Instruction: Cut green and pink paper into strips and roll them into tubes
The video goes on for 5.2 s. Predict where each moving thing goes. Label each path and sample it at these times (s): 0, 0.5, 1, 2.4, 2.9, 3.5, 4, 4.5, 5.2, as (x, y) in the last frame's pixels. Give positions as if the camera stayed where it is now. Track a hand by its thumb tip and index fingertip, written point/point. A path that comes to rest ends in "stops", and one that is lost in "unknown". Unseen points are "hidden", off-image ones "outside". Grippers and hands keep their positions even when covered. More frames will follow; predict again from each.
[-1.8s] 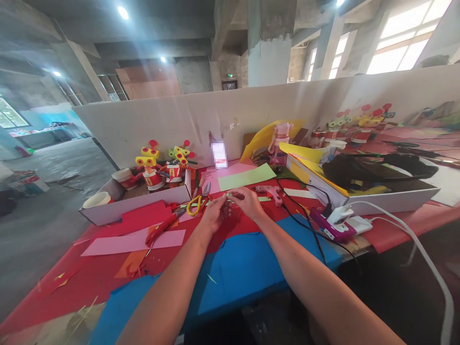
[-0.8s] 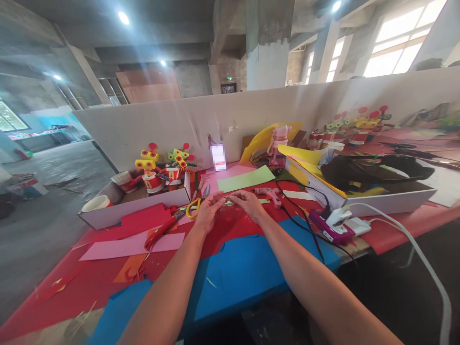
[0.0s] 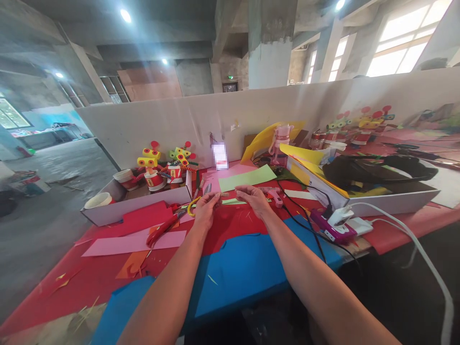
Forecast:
yellow-handled scissors: (194, 206) (194, 206) (194, 206) (194, 206) (194, 206) (194, 206) (207, 199) (201, 202) (193, 207)
left hand: (222, 195)/(220, 193) (229, 199)/(225, 191) (225, 196)/(223, 198) (223, 196)/(221, 196) (215, 191)/(216, 191) (198, 204)/(195, 202) (196, 206)/(195, 205) unknown
right hand: (237, 192)/(236, 189) (232, 196)/(232, 196) (232, 197)/(231, 194) (235, 197)/(234, 193) (242, 192)/(242, 190) (238, 196)/(235, 197) (236, 196)/(233, 199) (238, 196)/(236, 199) (254, 184)/(251, 184)

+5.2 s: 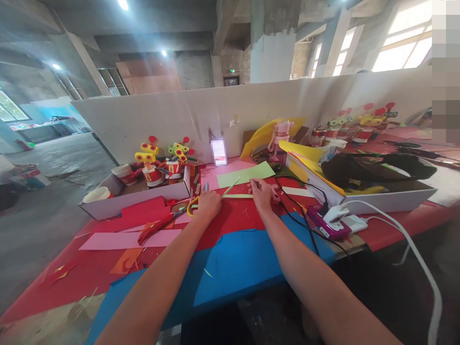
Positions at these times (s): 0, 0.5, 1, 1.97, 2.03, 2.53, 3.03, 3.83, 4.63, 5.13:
light green paper strip: (241, 196) (242, 206) (246, 193) (256, 234) (256, 235) (253, 226) (273, 232) (216, 215) (225, 217) (250, 232)
narrow light green paper strip: hidden hidden hidden (245, 227) (247, 223) (182, 201) stops
left hand: (216, 199)/(218, 201) (215, 192)/(216, 195) (228, 178)/(233, 175) (232, 212)/(238, 210) (233, 210)/(236, 212) (222, 198)/(228, 192) (285, 213)/(283, 204) (213, 188)/(225, 187) (235, 204)/(237, 207) (224, 195)/(223, 201)
right hand: (252, 180)/(248, 181) (236, 186)/(232, 194) (245, 180)/(231, 195) (242, 185)/(239, 189) (243, 183)/(240, 187) (259, 174)/(255, 175) (276, 149)/(263, 153) (224, 193)/(223, 201) (232, 188)/(227, 193) (226, 204)/(230, 208)

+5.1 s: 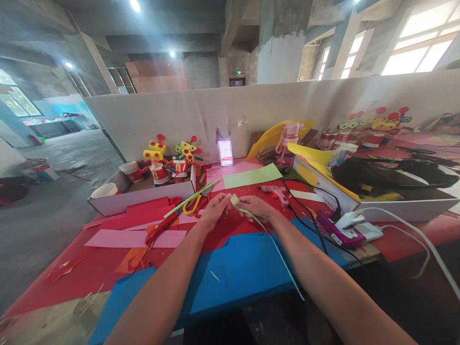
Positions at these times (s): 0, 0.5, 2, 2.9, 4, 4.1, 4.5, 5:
light green paper strip: (267, 235) (259, 207) (248, 204) (268, 206) (279, 214) stops
left hand: (232, 195)/(231, 201) (223, 194)/(218, 198) (228, 197)/(224, 202) (228, 200)/(225, 203) (231, 200)/(230, 202) (232, 200)/(230, 202) (233, 201)/(229, 200) (233, 201)/(232, 202)
right hand: (234, 204)/(237, 208) (264, 193)/(263, 192) (254, 196)/(253, 195) (234, 206)/(233, 205) (232, 201)/(234, 203) stops

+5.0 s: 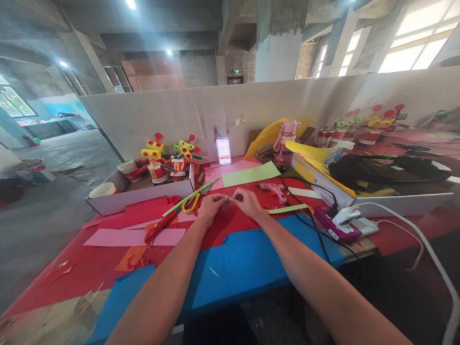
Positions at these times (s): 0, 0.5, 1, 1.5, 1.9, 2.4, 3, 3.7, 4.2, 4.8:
light green paper strip: (277, 211) (277, 211) (277, 210) (278, 210) (278, 210) (279, 214) (272, 206) (274, 210) (226, 195) (227, 198)
left hand: (231, 198)/(231, 200) (231, 199)/(231, 200) (231, 198)/(231, 200) (232, 199)/(230, 199) (231, 198)/(230, 199) (231, 198)/(230, 199) (223, 193)/(222, 195) (223, 193)/(222, 195) (231, 197)/(228, 201) (228, 193)/(224, 200)

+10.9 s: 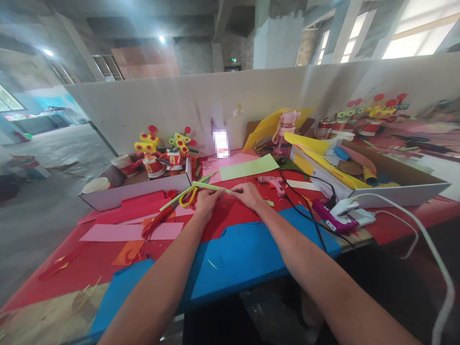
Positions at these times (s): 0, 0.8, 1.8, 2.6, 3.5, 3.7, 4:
light green paper strip: (213, 188) (211, 186) (208, 188) (207, 187) (203, 187) (202, 184) (198, 187)

